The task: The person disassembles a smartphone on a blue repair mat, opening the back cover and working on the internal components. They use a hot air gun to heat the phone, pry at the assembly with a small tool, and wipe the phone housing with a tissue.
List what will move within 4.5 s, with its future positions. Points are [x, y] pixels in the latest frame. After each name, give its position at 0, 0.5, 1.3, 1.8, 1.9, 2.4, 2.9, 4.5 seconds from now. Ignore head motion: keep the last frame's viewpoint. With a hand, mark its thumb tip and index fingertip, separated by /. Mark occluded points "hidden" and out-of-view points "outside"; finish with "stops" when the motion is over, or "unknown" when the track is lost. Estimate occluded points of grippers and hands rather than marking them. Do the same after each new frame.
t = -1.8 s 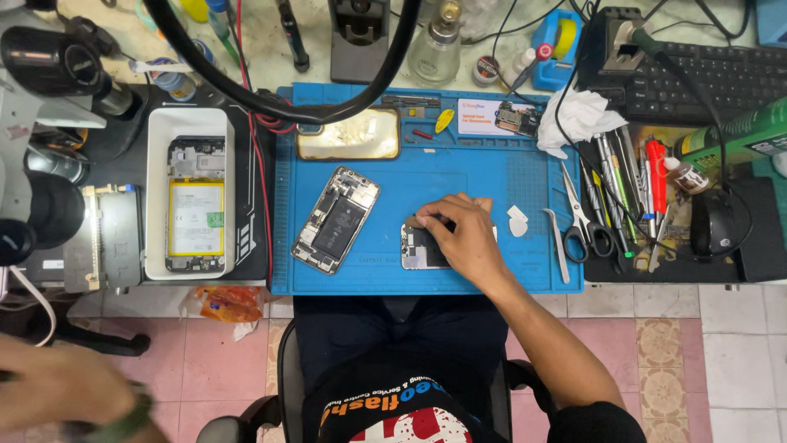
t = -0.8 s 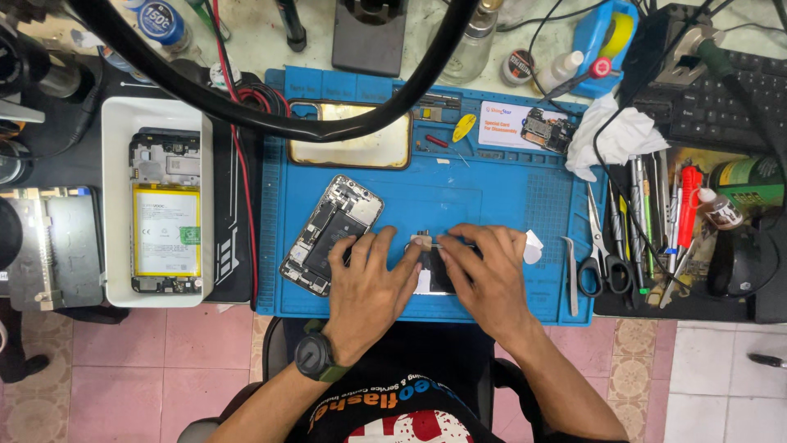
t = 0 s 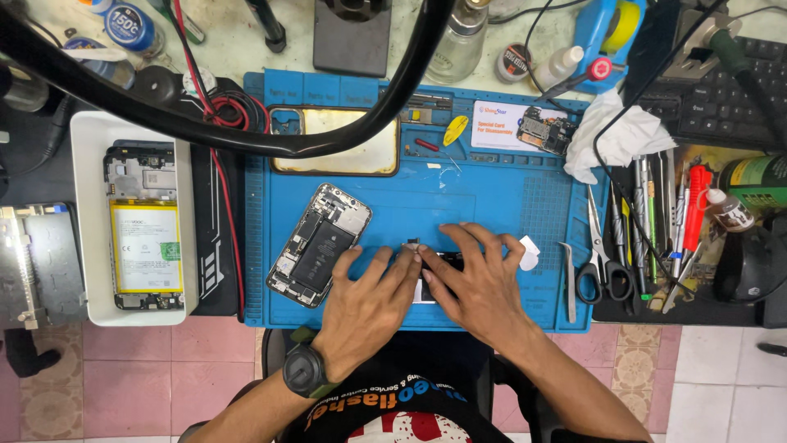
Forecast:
left hand: [405, 284]/[411, 256] [405, 281]/[408, 252] [406, 274]/[408, 239] [408, 275]/[406, 241] [406, 274]/[401, 238] [404, 267]/[403, 239] [402, 261]/[400, 238] [286, 161]/[274, 130]
right hand: [430, 277]/[422, 250] [429, 272]/[423, 250] [428, 254]/[420, 236] [422, 258]/[412, 236] [423, 257]/[414, 235] stops

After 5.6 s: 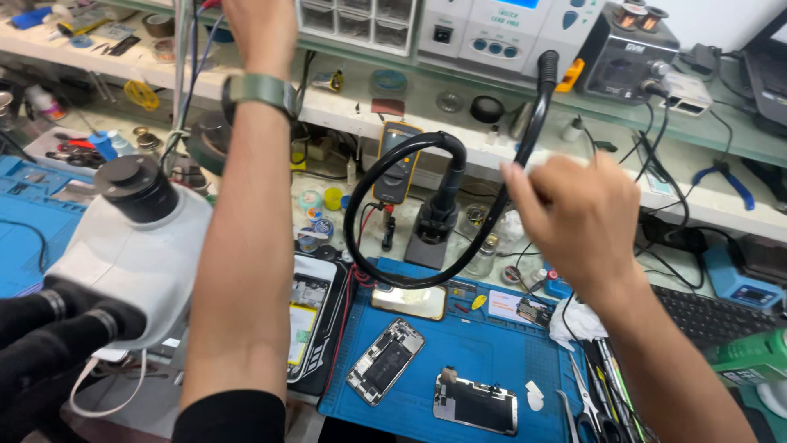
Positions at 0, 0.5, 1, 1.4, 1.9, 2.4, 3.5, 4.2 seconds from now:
hot air gun handpiece: [445, 194] [445, 194] [445, 194] [442, 177] [436, 173] [405, 150] outside outside
right hand: [508, 178]/[544, 206] [541, 353]/[552, 366] [498, 360]/[502, 367] [509, 394]/[511, 398] [528, 391]/[526, 398] [584, 287]/[587, 265] [530, 395]/[471, 370] [599, 270]/[612, 255]

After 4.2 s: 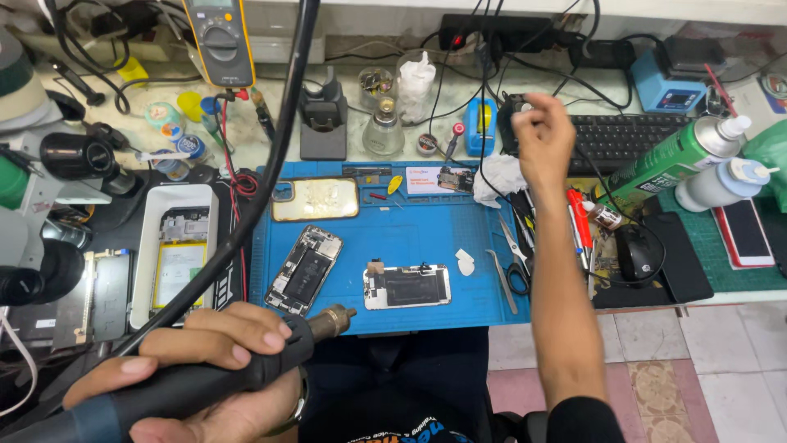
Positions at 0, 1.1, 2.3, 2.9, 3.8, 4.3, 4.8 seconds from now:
hot air gun handpiece: [203, 379] [334, 232] [326, 237] [325, 236] [293, 245] [326, 204] [340, 217]
small translucent dropper bottle: hidden [418, 262] [401, 247] [400, 247] [439, 210] stops
left hand: [116, 439]/[128, 355] [360, 228]/[346, 209] [349, 230]/[333, 212] [349, 233]/[333, 213] [309, 240]/[294, 216] [357, 210]/[343, 186] [369, 220]/[356, 202]
right hand: [512, 110]/[524, 89] [417, 274]/[425, 259] [397, 252]/[411, 254] [397, 250]/[410, 252] [439, 224]/[455, 203] [493, 286]/[491, 283] [477, 296]/[477, 294]

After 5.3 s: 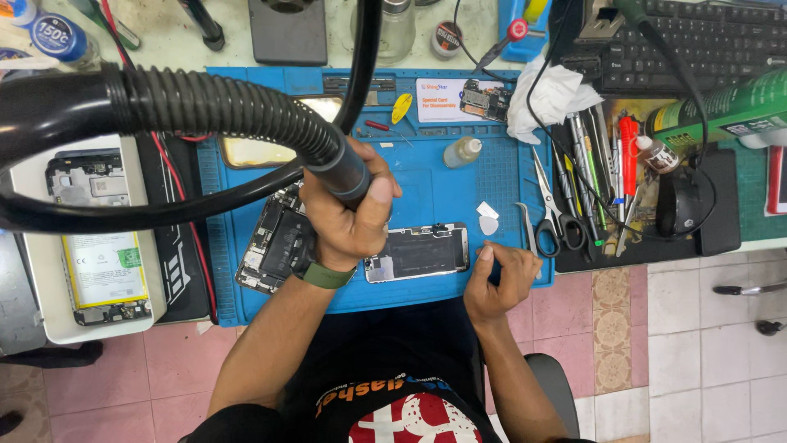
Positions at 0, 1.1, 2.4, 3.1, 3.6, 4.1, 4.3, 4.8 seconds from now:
hot air gun handpiece: [347, 175] outside [238, 169] [130, 193] [144, 182] [203, 188] [280, 178] [353, 168]
curved metal tweezers: [529, 228] [529, 228] [519, 211] [497, 213] [466, 202] [434, 184] [502, 242] [484, 270]
small shiny rectangular plate: [487, 210] [487, 210] [487, 210] [481, 211] [441, 193] [395, 173] stops
left hand: [384, 179]/[363, 150] outside/[157, 384] [282, 156]/[243, 110] [177, 167]/[123, 122] [181, 156]/[150, 126] [244, 166]/[216, 139] [323, 162]/[295, 131] [393, 170]/[375, 148]
right hand: [487, 246]/[486, 245] [577, 309]/[537, 211] [517, 218]/[529, 219] [482, 210]/[486, 200] [440, 194]/[446, 186] [419, 189]/[429, 168] [492, 244]/[494, 206] [482, 271]/[486, 266]

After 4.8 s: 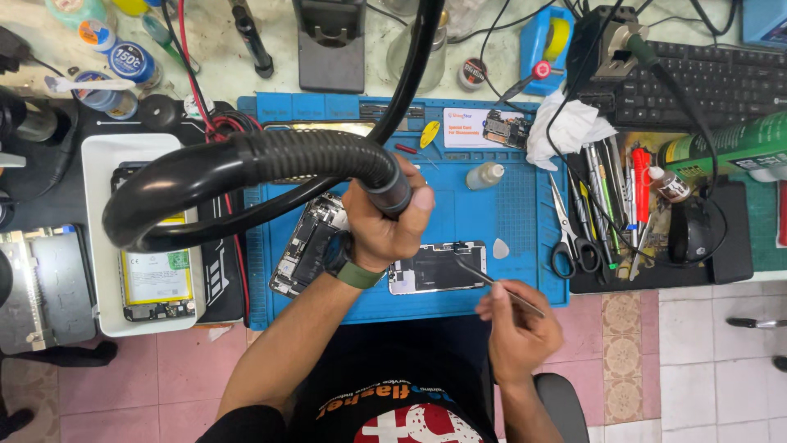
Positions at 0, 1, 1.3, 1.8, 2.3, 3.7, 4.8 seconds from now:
hot air gun handpiece: [387, 188] [397, 198] [394, 197] [374, 187] [362, 184] [361, 181] [380, 191]
curved metal tweezers: [502, 288] [442, 274] [442, 272] [561, 272] [551, 278] [457, 272] [454, 273]
white plastic pry pick: [500, 249] [500, 249] [500, 249] [500, 249] [500, 249] [407, 249] [412, 250]
left hand: [424, 191]/[409, 171] [431, 202]/[417, 185] [429, 200]/[415, 179] [415, 191]/[406, 178] [400, 184]/[390, 165] [400, 182]/[387, 162] [420, 198]/[412, 181]
right hand: [499, 289]/[504, 284] [423, 266]/[442, 260] [423, 264]/[441, 260] [569, 267]/[560, 262] [561, 272]/[552, 274] [463, 266]/[449, 267] [446, 267]/[448, 264]

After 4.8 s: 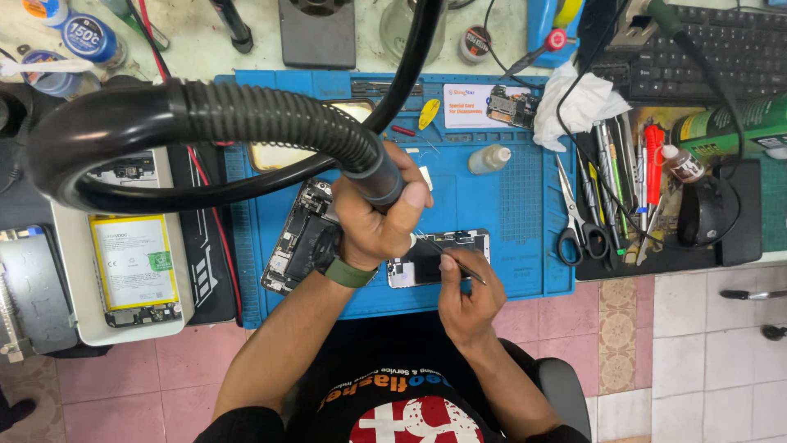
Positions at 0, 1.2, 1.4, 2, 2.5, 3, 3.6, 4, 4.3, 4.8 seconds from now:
hot air gun handpiece: [375, 178] [404, 190] [406, 200] [394, 225] [371, 215] [366, 213] [215, 276] [216, 282] [206, 280] [208, 282]
curved metal tweezers: [455, 261] [443, 274] [444, 272] [434, 266] [427, 261] [428, 259] [442, 259] [439, 257] [462, 239] [462, 198]
white plastic pry pick: [411, 240] hidden hidden hidden [402, 239] [401, 241] [398, 235] [400, 233] [422, 218] [412, 206]
left hand: [420, 185]/[410, 167] [439, 193]/[426, 189] [438, 199]/[427, 199] [432, 220]/[412, 194] [411, 218]/[387, 188] [409, 215]/[383, 184] [212, 291]/[179, 233] [230, 286]/[197, 234] [226, 282]/[190, 231] [228, 284]/[189, 235]
right hand: [446, 255]/[449, 252] [434, 268]/[444, 265] [436, 268]/[445, 256] [427, 264]/[434, 253] [424, 262]/[434, 255] [424, 263]/[433, 255] [443, 266]/[443, 257] [443, 262]/[439, 257] [468, 244]/[464, 238] [460, 200]/[458, 199]

